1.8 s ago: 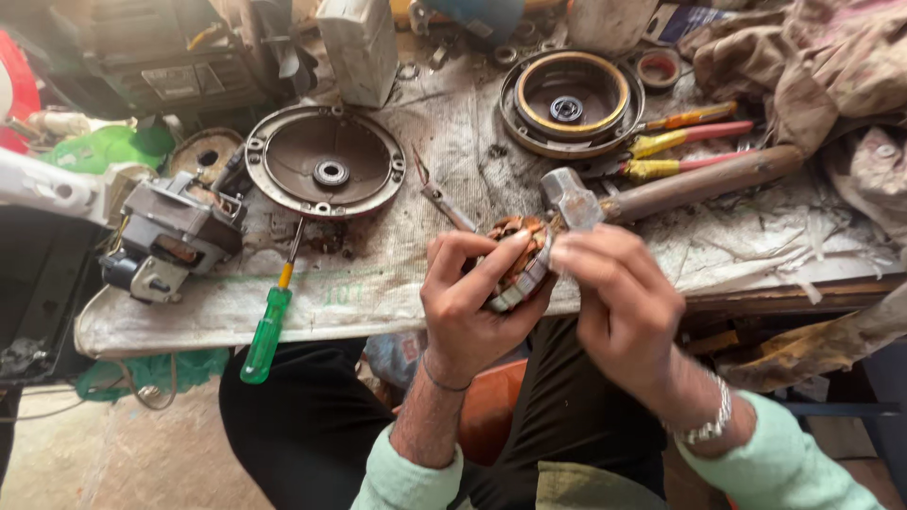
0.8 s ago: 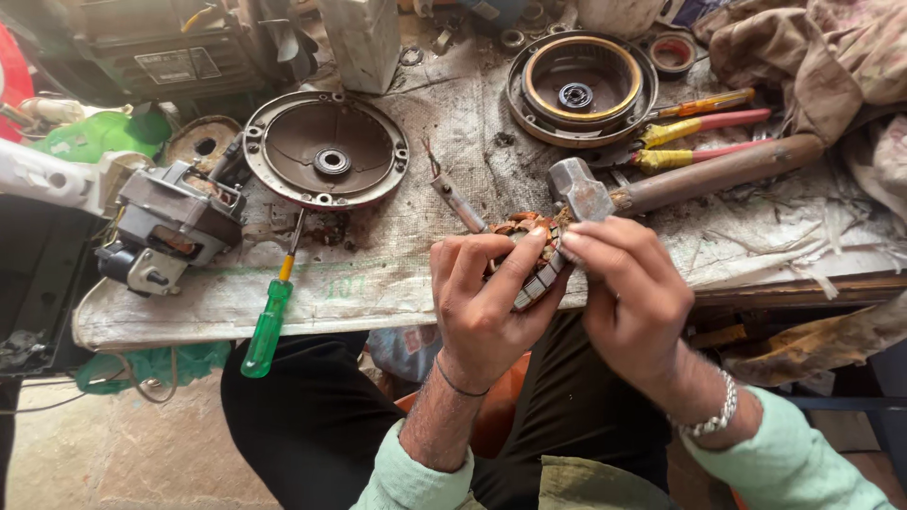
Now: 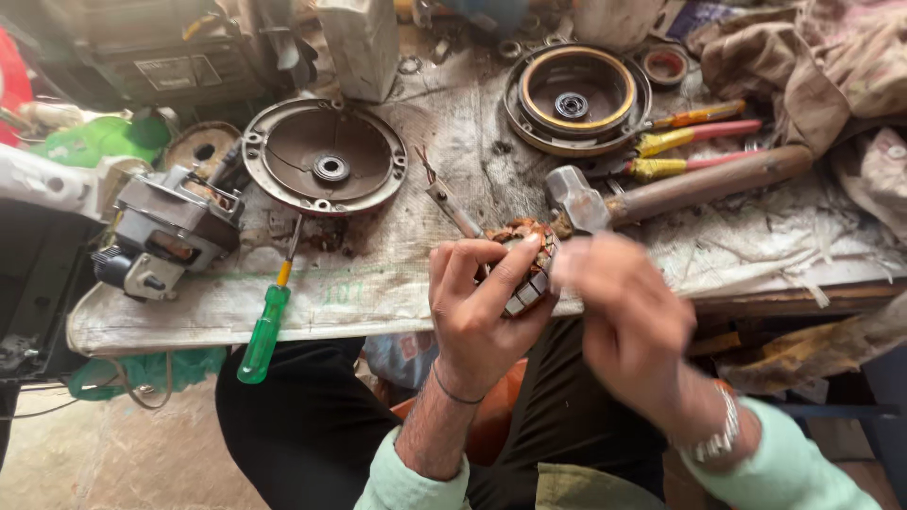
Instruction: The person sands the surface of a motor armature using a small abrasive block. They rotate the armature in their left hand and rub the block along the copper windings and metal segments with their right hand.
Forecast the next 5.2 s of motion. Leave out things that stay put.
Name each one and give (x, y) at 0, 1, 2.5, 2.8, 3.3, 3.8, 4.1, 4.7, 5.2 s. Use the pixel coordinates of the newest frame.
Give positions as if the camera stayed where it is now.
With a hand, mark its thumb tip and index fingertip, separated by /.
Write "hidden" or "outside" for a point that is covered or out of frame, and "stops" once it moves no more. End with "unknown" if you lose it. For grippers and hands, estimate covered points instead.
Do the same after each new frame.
copper-wound motor armature with shaft: (519, 265) (534, 247) (519, 257) (524, 268) (514, 255) stops
small brown abrasive sandpaper piece: hidden (542, 297) hidden (563, 268) (534, 299) (537, 299) (541, 290) hidden hidden
left hand: (545, 283)/(534, 236) (553, 258)/(543, 206) (552, 268)/(530, 224) (552, 283)/(530, 225) (537, 280)/(521, 223) (544, 280)/(525, 223) (539, 283)/(526, 226) (546, 280)/(533, 234) (543, 286)/(532, 234)
right hand: (595, 268)/(564, 261) (565, 285)/(543, 272) (587, 253)/(568, 241) (577, 254)/(560, 232) (561, 281)/(535, 268) (569, 284)/(540, 267) (581, 282)/(549, 269) (586, 271)/(563, 251) (590, 280)/(556, 263)

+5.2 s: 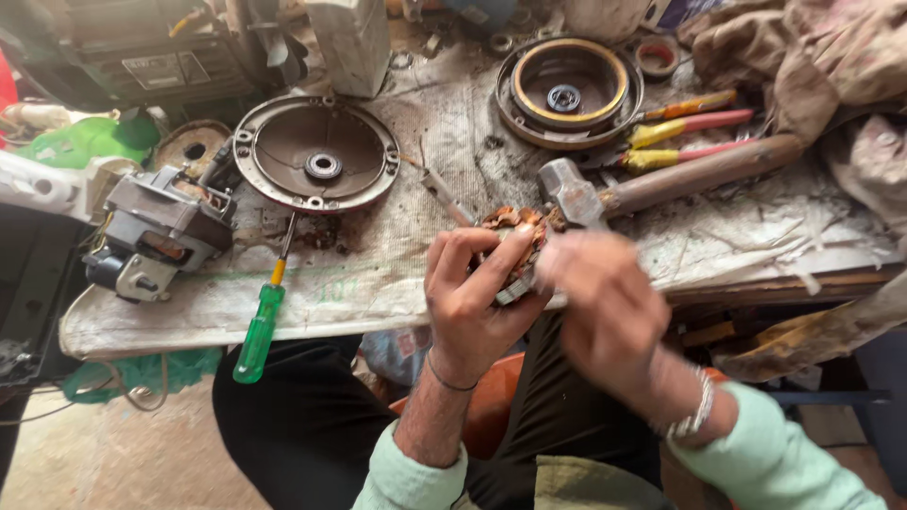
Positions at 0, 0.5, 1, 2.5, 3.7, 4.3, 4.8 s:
right hand: (585, 273)/(551, 257) (582, 257)/(562, 245) (578, 250)/(559, 240) (571, 269)/(550, 259) (590, 266)/(561, 256) (582, 272)/(553, 256) (580, 264)/(555, 253)

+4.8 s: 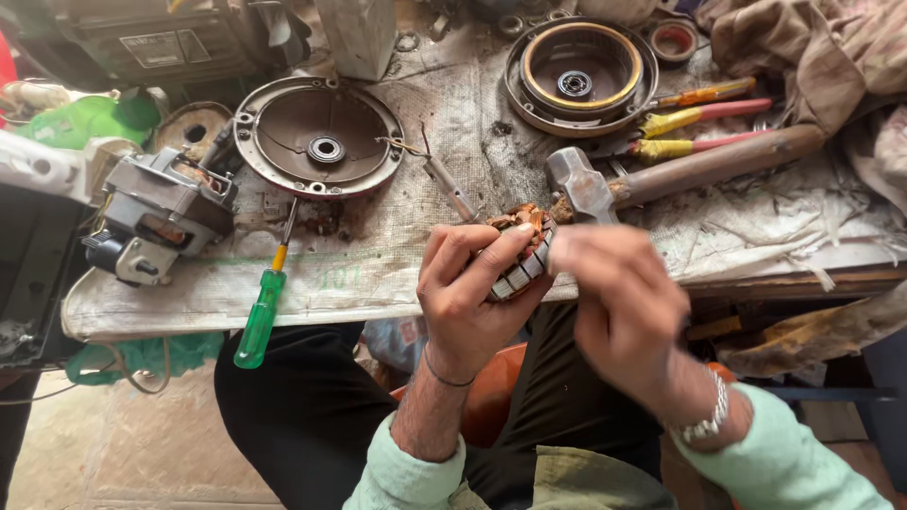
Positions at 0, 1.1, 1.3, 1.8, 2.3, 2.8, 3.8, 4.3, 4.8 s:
copper-wound motor armature with shaft: (517, 254) (520, 255) (518, 254) (523, 253) (525, 252) (520, 252) (518, 253) (499, 249) (478, 239)
small brown abrasive sandpaper piece: hidden (567, 236) hidden hidden hidden hidden (573, 234) (621, 220) (647, 201)
left hand: (541, 265)/(526, 230) (554, 264)/(528, 233) (551, 265)/(525, 235) (551, 265)/(532, 232) (553, 264)/(535, 231) (550, 262)/(529, 226) (554, 265)/(526, 233) (544, 268)/(504, 222) (519, 254)/(480, 211)
right hand: (586, 256)/(561, 245) (585, 245)/(566, 218) (582, 250)/(567, 234) (591, 256)/(566, 237) (590, 252)/(564, 232) (589, 254)/(569, 244) (583, 235)/(564, 209) (615, 215)/(610, 206) (666, 181)/(647, 173)

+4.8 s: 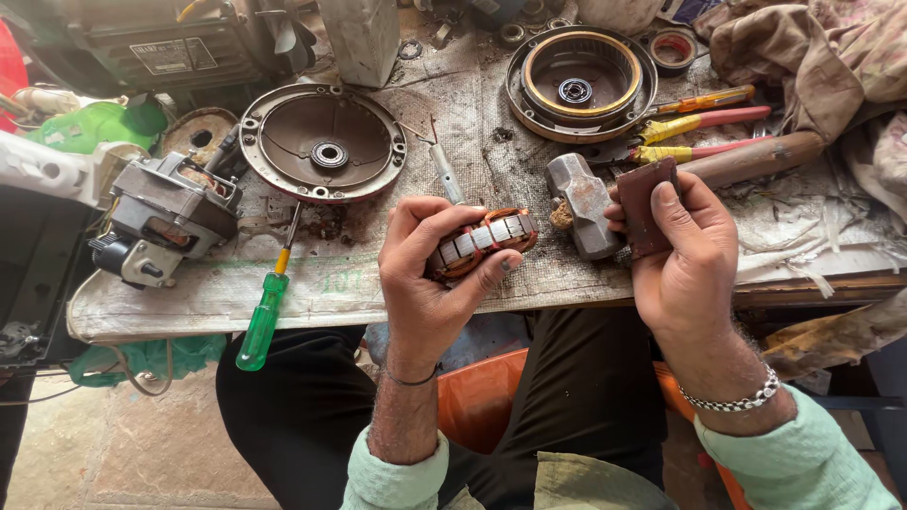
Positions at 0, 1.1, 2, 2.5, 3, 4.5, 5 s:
copper-wound motor armature with shaft: (479, 244) (468, 240) (457, 240) (459, 239) (464, 235) stops
small brown abrasive sandpaper piece: (648, 207) (649, 209) (649, 209) (650, 209) (650, 209) (570, 244) (570, 244)
left hand: (520, 259)/(480, 215) (472, 255)/(467, 210) (407, 231)/(436, 204) (524, 274)/(452, 198) (517, 261)/(464, 211) (524, 262)/(465, 209) (498, 259)/(464, 211)
right hand: (666, 187)/(648, 179) (667, 193)/(652, 183) (666, 193)/(651, 184) (666, 194)/(651, 186) (667, 194)/(653, 183) (562, 257)/(549, 238) (561, 257)/(550, 237)

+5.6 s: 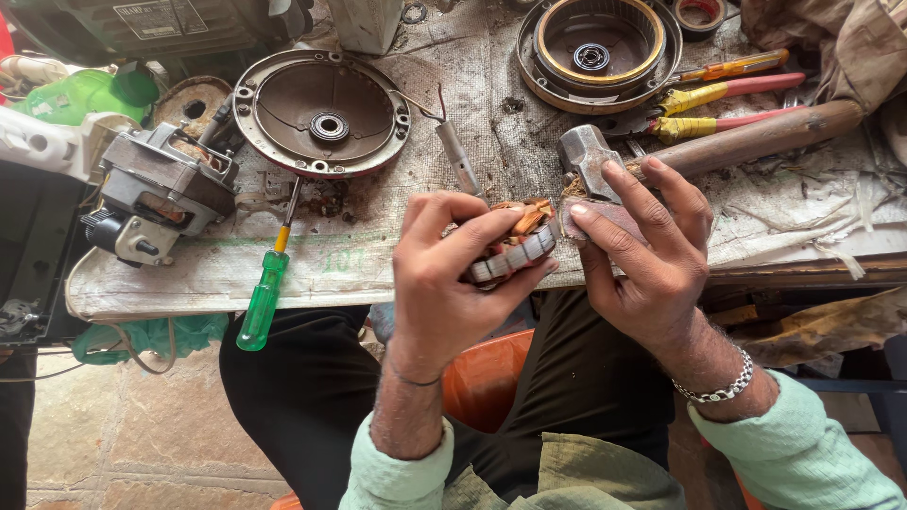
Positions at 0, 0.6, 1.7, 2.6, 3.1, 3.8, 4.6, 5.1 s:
copper-wound motor armature with shaft: (506, 244) (510, 242) (512, 239) (512, 239) (512, 245) (518, 230) stops
small brown abrasive sandpaper piece: (598, 221) (604, 238) (589, 241) (584, 244) (585, 246) (587, 249) (589, 250) (592, 242)
left hand: (545, 261)/(519, 208) (551, 255)/(516, 208) (547, 255)/(518, 206) (543, 255)/(518, 206) (546, 263)/(523, 212) (543, 260)/(516, 202) (553, 266)/(534, 198) (552, 263)/(530, 198)
right hand: (576, 225)/(574, 209) (608, 263)/(575, 234) (599, 269)/(560, 240) (592, 263)/(557, 244) (589, 265)/(552, 244) (602, 274)/(559, 245) (596, 275)/(551, 243) (594, 269)/(557, 232)

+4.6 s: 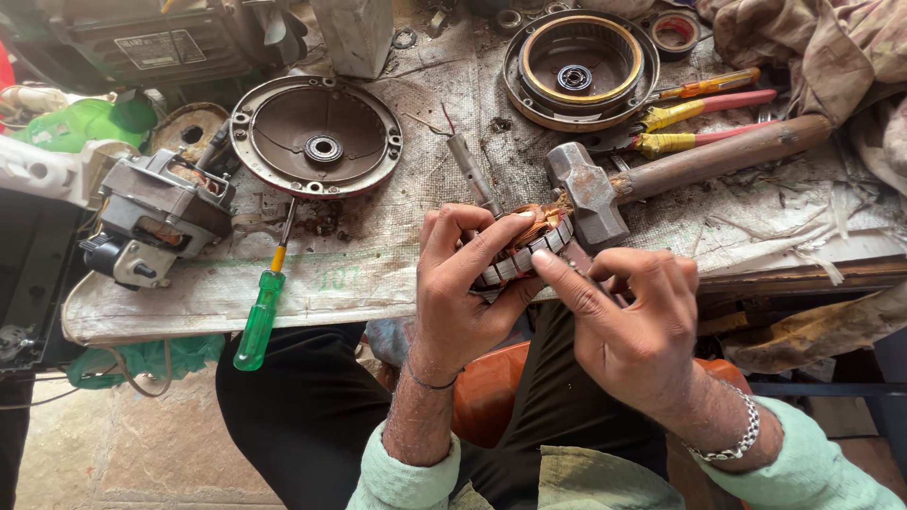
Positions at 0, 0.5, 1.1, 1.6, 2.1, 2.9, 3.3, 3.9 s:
small brown abrasive sandpaper piece: (580, 262) (583, 254) (579, 252) (575, 259) (576, 263) (586, 266) (584, 272) (627, 256)
left hand: (546, 279)/(524, 213) (545, 275)/(521, 213) (543, 273)/(519, 210) (540, 275)/(518, 216) (538, 273)/(517, 216) (543, 278)/(526, 215) (548, 276)/(529, 213) (561, 274)/(543, 210)
right hand: (588, 286)/(543, 257) (586, 280)/(548, 245) (590, 279)/(542, 243) (582, 282)/(538, 246) (580, 284)/(538, 248) (583, 286)/(540, 255) (585, 294)/(540, 263) (603, 259)/(589, 239)

